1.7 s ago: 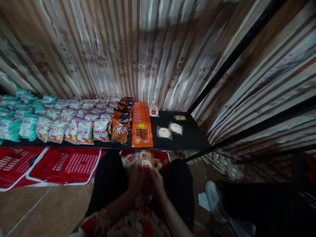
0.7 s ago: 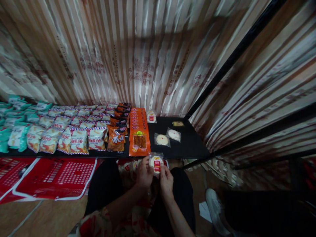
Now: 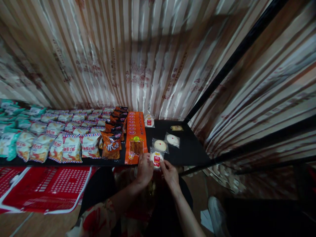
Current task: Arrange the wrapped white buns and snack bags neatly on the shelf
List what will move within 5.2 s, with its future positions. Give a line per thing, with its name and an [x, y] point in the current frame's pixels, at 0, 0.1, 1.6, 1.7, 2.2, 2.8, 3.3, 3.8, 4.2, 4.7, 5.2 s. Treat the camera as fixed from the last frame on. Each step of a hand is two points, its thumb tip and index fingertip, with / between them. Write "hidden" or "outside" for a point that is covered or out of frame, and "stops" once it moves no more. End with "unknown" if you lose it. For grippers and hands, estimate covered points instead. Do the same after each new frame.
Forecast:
wrapped white bun with red label: [157, 159] [157, 159] [153, 130] [153, 130] [152, 128] [151, 125] stops
left hand: [150, 162]/[151, 157] [150, 161]/[152, 156] [151, 134]/[150, 129] [151, 133]/[150, 129] [152, 132]/[152, 129] [152, 133]/[152, 127] [153, 133]/[153, 127] [153, 132]/[153, 128] [155, 132]/[156, 128] [158, 140]/[158, 137] [158, 155]/[157, 148]
right hand: [160, 160]/[159, 161] [160, 160]/[159, 160] [157, 131]/[155, 131] [156, 130]/[155, 130] [156, 129]/[154, 131] [155, 127]/[153, 129] [155, 127]/[156, 125] [154, 127]/[155, 125] [155, 128]/[156, 126] [157, 135]/[154, 133] [157, 147]/[153, 145]

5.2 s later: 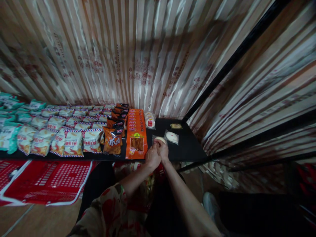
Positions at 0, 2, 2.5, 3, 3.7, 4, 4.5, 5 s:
wrapped white bun with red label: hidden hidden hidden [143, 181] [151, 157] [151, 150] [152, 144] [157, 142]
wrapped white bun with red dot: [160, 140] [160, 140] [160, 140] [160, 140] [160, 140] [160, 140] [160, 140] [168, 141]
wrapped white bun with red dot: [172, 137] [172, 137] [172, 137] [172, 137] [172, 137] [172, 137] [172, 137] [178, 136]
left hand: [158, 151]/[157, 145] [135, 173]/[134, 172] [135, 176]/[135, 179] [140, 182]/[140, 182] [146, 159]/[147, 156] [146, 153]/[147, 150] [148, 148]/[148, 145] [152, 146]/[152, 142]

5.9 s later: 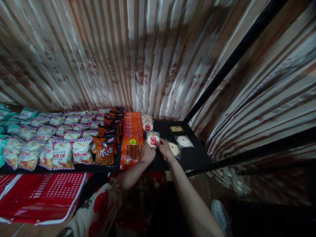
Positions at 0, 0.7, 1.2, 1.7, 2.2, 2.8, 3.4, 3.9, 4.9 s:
wrapped white bun with red label: [153, 140] [152, 132] [150, 131] stops
right hand: [155, 142]/[155, 139] [154, 134]/[154, 131] [153, 133]/[152, 130] [153, 132]/[152, 129] [153, 132]/[153, 129] [153, 132]/[153, 129] [152, 131]/[153, 129] [153, 132]/[155, 130] [157, 154]/[154, 151]

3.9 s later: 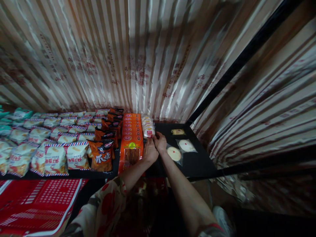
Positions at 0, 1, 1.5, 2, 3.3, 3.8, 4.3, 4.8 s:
wrapped white bun with red label: hidden hidden hidden hidden hidden [136, 196] [141, 199] [149, 190]
left hand: [154, 148]/[153, 137] [156, 176]/[158, 169] [146, 199]/[150, 191] [124, 191]/[126, 183] [128, 199]/[132, 190] [127, 200]/[134, 190] [132, 194]/[135, 183] [139, 192]/[142, 185]
right hand: [154, 136]/[156, 133] [157, 160]/[154, 156] [148, 183]/[145, 179] [129, 193]/[126, 189] [135, 200]/[137, 190] [137, 200]/[143, 191] [143, 206]/[145, 195] [152, 196]/[152, 188]

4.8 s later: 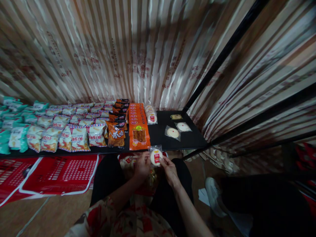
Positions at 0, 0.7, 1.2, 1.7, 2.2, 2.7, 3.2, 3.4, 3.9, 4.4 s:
wrapped white bun with red label: [156, 157] [159, 148] [160, 141] [159, 134] [157, 129] [156, 125] [155, 122] stops
left hand: [149, 158]/[151, 154] [152, 148]/[154, 145] [154, 144]/[155, 138] [155, 140]/[155, 134] [157, 134]/[154, 129] [156, 129]/[155, 125] [157, 127]/[155, 123] stops
right hand: [159, 159]/[158, 156] [163, 149]/[163, 148] [163, 143]/[164, 141] [161, 138]/[165, 133] [158, 133]/[161, 127] [157, 129]/[161, 123] [157, 127]/[160, 121] stops

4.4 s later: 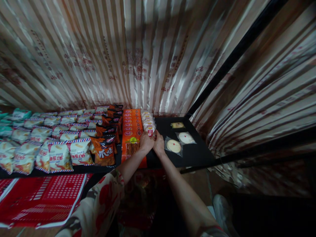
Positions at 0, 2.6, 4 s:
right hand: [153, 137]/[155, 130] [147, 187]/[143, 181] [131, 176]/[127, 174]

